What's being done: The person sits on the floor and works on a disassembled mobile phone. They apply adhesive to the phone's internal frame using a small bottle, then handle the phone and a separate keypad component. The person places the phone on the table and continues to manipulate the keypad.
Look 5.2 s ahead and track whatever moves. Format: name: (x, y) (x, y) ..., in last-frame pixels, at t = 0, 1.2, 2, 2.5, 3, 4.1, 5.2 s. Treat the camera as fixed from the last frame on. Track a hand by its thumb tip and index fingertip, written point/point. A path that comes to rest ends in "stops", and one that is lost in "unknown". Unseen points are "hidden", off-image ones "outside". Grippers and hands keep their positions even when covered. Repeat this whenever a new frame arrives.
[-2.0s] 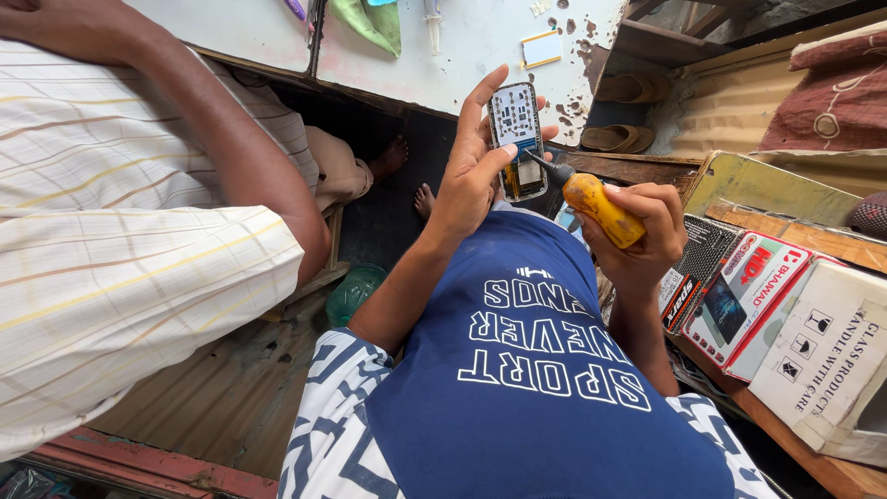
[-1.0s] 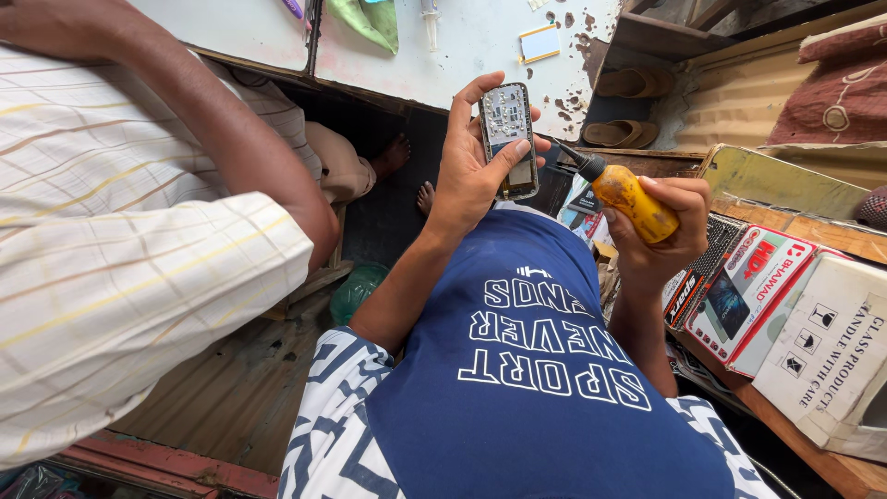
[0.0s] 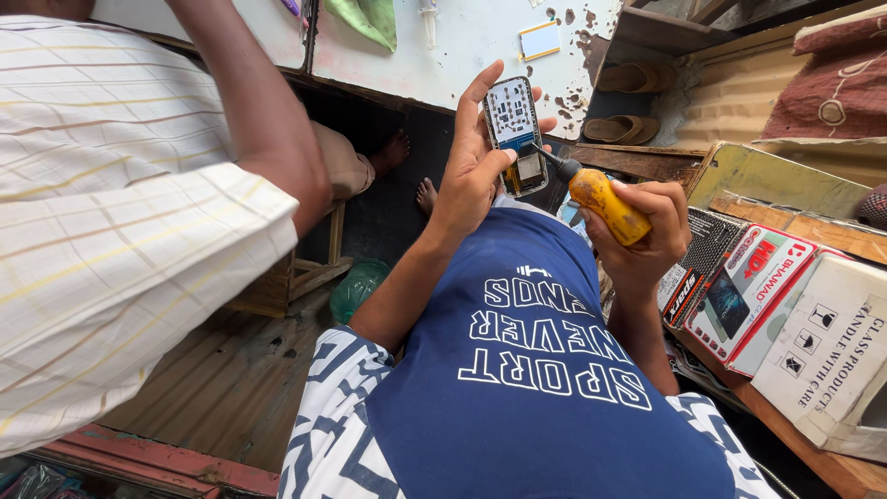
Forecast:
opened phone chassis with circuit board: (517, 136) (513, 139) (508, 143) (503, 145) (497, 145) (469, 146) (483, 150)
yellow adhesive bottle with black nozzle: (607, 204) (641, 198) (639, 199) (640, 191) (638, 167) outside outside
left hand: (506, 159)/(494, 63) (526, 144)/(502, 70) (529, 143)/(500, 79) (528, 144)/(497, 83) (521, 141)/(493, 85) (488, 148)/(461, 88) (493, 123)/(486, 95)
right hand: (581, 207)/(618, 185) (618, 201)/(658, 183) (617, 205)/(658, 186) (622, 197)/(660, 179) (619, 181)/(662, 157) (564, 14)/outside (521, 151)/(537, 91)

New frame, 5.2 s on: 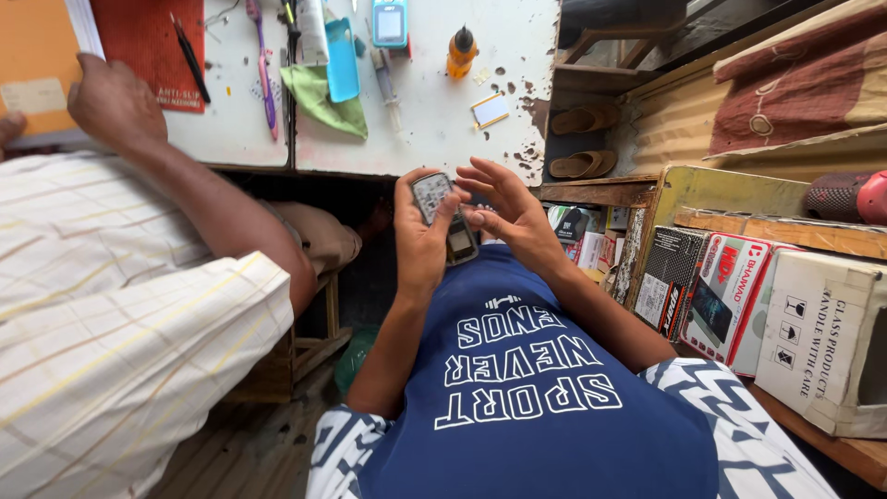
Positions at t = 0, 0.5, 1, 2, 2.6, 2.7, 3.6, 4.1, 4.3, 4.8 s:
opened phone chassis with circuit board: (443, 218) (462, 227) (471, 244) (447, 262) (445, 226) (448, 223) (453, 220) (451, 221) (450, 226) (446, 228)
yellow adhesive bottle with black nozzle: (462, 53) (462, 53) (462, 53) (462, 53) (576, 235) (573, 236) (562, 237) (600, 216) (597, 221) (570, 177)
left hand: (447, 194)/(436, 172) (430, 232)/(457, 187) (415, 234)/(459, 195) (361, 253)/(432, 201) (424, 240)/(415, 167) (435, 249)/(418, 165) (444, 245)/(425, 159) (466, 226)/(434, 169) (472, 220)/(446, 176) (465, 222)/(437, 177)
right hand: (477, 213)/(480, 160) (468, 243)/(469, 192) (510, 217)/(487, 198) unknown

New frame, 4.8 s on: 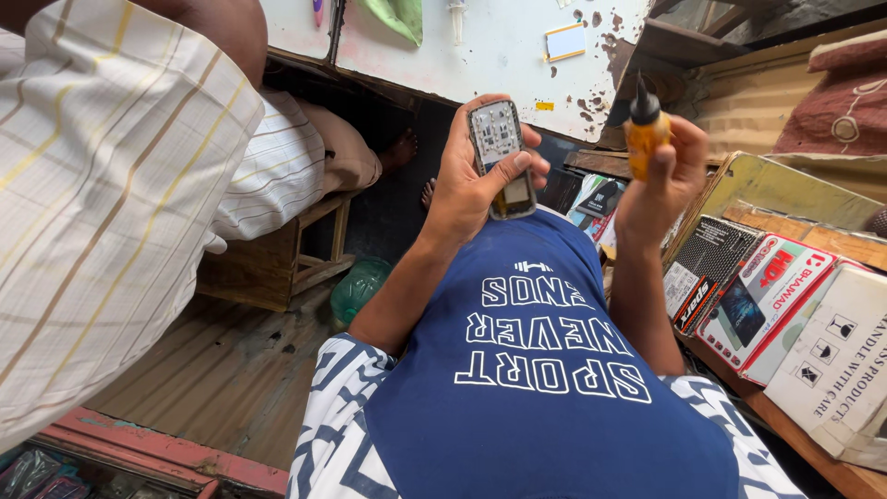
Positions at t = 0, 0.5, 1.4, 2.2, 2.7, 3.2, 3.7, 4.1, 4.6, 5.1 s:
opened phone chassis with circuit board: (502, 158) (480, 172) (496, 155) (450, 169) (435, 187) (434, 181) (444, 178) (452, 177) (449, 177) (462, 174)
yellow adhesive bottle with black nozzle: (646, 139) outside hidden outside stops
left hand: (525, 157)/(507, 98) (506, 165)/(479, 108) (490, 136)/(497, 95) (415, 151)/(441, 122) (392, 171)/(420, 147) (390, 163)/(422, 140) (403, 153)/(436, 136) (413, 149)/(447, 134) (410, 150)/(446, 136) (431, 140)/(465, 131)
right hand: (663, 151)/(666, 116) outside (555, 142)/(549, 98) (485, 45)/(478, 14) outside outside outside outside outside (532, 39)/(526, 36)

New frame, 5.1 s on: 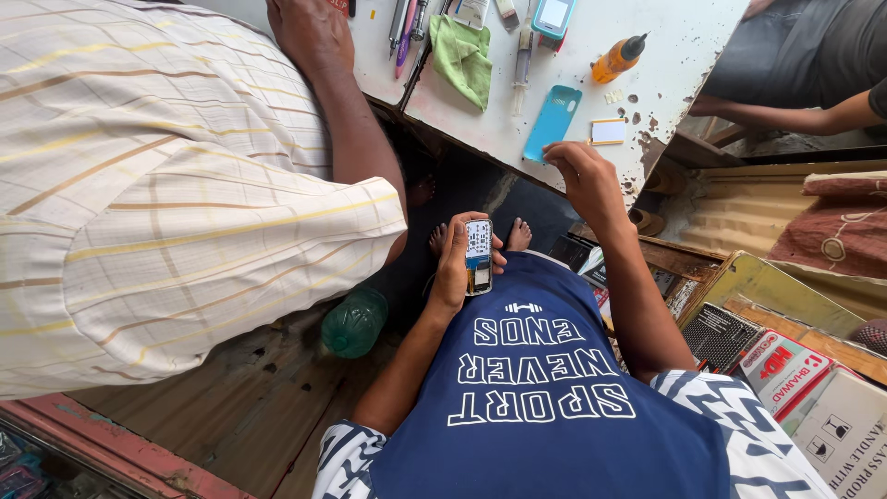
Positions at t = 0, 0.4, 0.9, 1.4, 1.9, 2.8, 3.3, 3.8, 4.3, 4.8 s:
opened phone chassis with circuit board: (478, 256) (473, 260) (476, 264) (480, 264) (488, 263) (478, 231) (517, 182) (557, 184) stops
blue phone front housing with keypad: (554, 12) (554, 12) (543, 11) (556, 88) (566, 151) (531, 137) stops
green cloth: (462, 58) (462, 58) (462, 58) (462, 58) (462, 58) (462, 58) (462, 58) (462, 58) (441, 68) (456, 70)
white and blue glue tube: (473, 10) (473, 10) (473, 10) (473, 10) (473, 10) (473, 10) (473, 10) (473, 10) outside outside
long gray metal tool: (399, 19) (399, 19) (399, 19) (399, 19) (399, 19) (399, 19) (399, 19) (399, 19) outside outside
pink and purple toothbrush: (407, 35) (407, 35) (407, 35) (407, 35) (407, 35) (407, 35) (407, 35) (407, 35) outside (435, 6)
left hand: (456, 224)/(486, 219) (449, 226)/(481, 222) (462, 229)/(487, 225) (467, 231)/(490, 226) (475, 229)/(500, 226) (445, 211)/(468, 193) (428, 95)/(405, 73) (423, 42)/(393, 14) (427, 69)/(406, 39) (458, 81)/(431, 49)
right hand: (555, 157)/(550, 154) (548, 140)/(546, 133) (540, 45)/(542, 15) (552, 11)/outside (590, 103)/(594, 99) (510, 190)/(506, 177) (516, 207)/(513, 187) (548, 207)/(552, 191) stops

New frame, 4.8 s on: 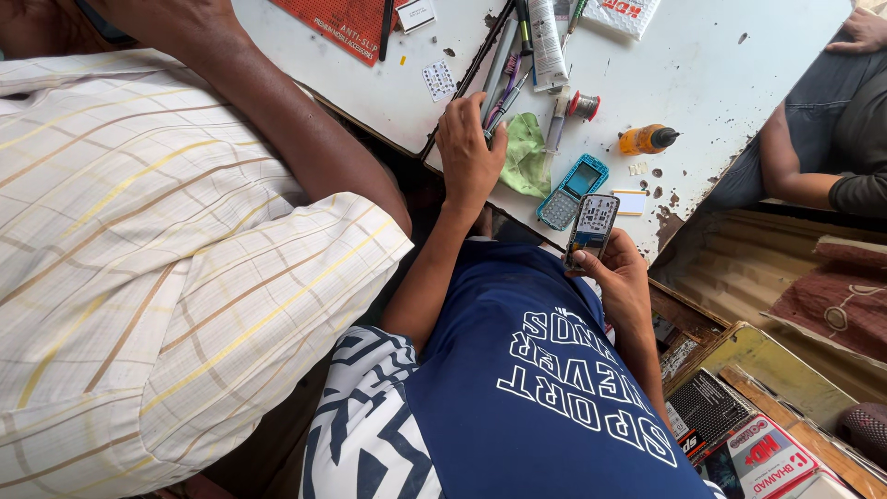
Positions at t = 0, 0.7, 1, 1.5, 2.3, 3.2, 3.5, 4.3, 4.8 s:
opened phone chassis with circuit board: (590, 233) (588, 231) (589, 229) (590, 231) (587, 235) (584, 238) (584, 234) (604, 248) (656, 260)
green cloth: (525, 154) (523, 126) (510, 128) stops
white and blue glue tube: (546, 44) (551, 46) (542, 45) (531, 13) (532, 116) (517, 128) stops
black tweezers: (385, 29) (385, 29) (385, 29) (385, 29) (385, 29) (389, 8) (479, 90) hidden hidden
small white phone battery: (416, 14) (416, 14) (416, 14) (416, 14) (416, 14) (416, 14) (416, 14) (423, 26) (461, 31)
long gray metal tool: (498, 67) (499, 61) (493, 69) (485, 79) stops
pink and purple toothbrush: (507, 83) (511, 73) hidden hidden (492, 114) stops
left hand: (502, 125)/(480, 93) (515, 136)/(507, 102) (544, 51)/(507, 16) (544, 29)/(509, 4) (541, 138)/(524, 96) (390, 26)/outside (471, 106)/(468, 73) (416, 39)/(401, 11) (443, 45)/(432, 35)
right hand: (578, 254)/(583, 238) (576, 253)/(581, 238) (577, 251)/(582, 234) (578, 250)/(582, 234) (575, 254)/(579, 237) (573, 257)/(578, 241) (571, 255)/(576, 240) (590, 269)/(596, 253) (634, 274)/(645, 264)

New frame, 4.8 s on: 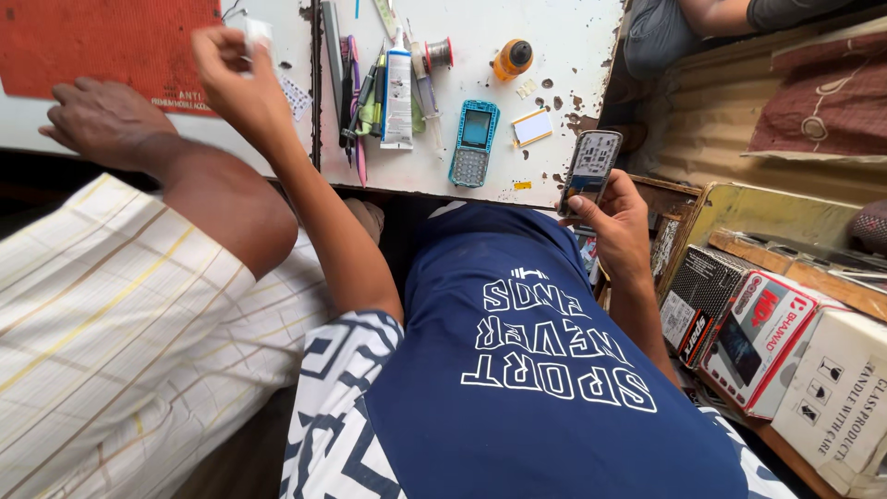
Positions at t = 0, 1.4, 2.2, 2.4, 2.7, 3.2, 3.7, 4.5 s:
opened phone chassis with circuit board: (589, 172) (567, 179) (544, 177) (553, 184) (549, 186) (547, 189) (547, 208) (541, 208)
left hand: (266, 47)/(246, 44) (564, 172)/(571, 123) (518, 190)/(494, 146) (521, 205)/(514, 162) (522, 213)/(516, 175) (520, 217)/(514, 179) (526, 238)/(512, 194) (524, 238)/(508, 195)
right hand: (573, 197)/(581, 180) (570, 198)/(562, 177) (606, 194)/(609, 150) (600, 193)/(621, 152) (602, 184)/(614, 144) (603, 182)/(608, 146) (606, 189)/(605, 152) (598, 187)/(590, 159)

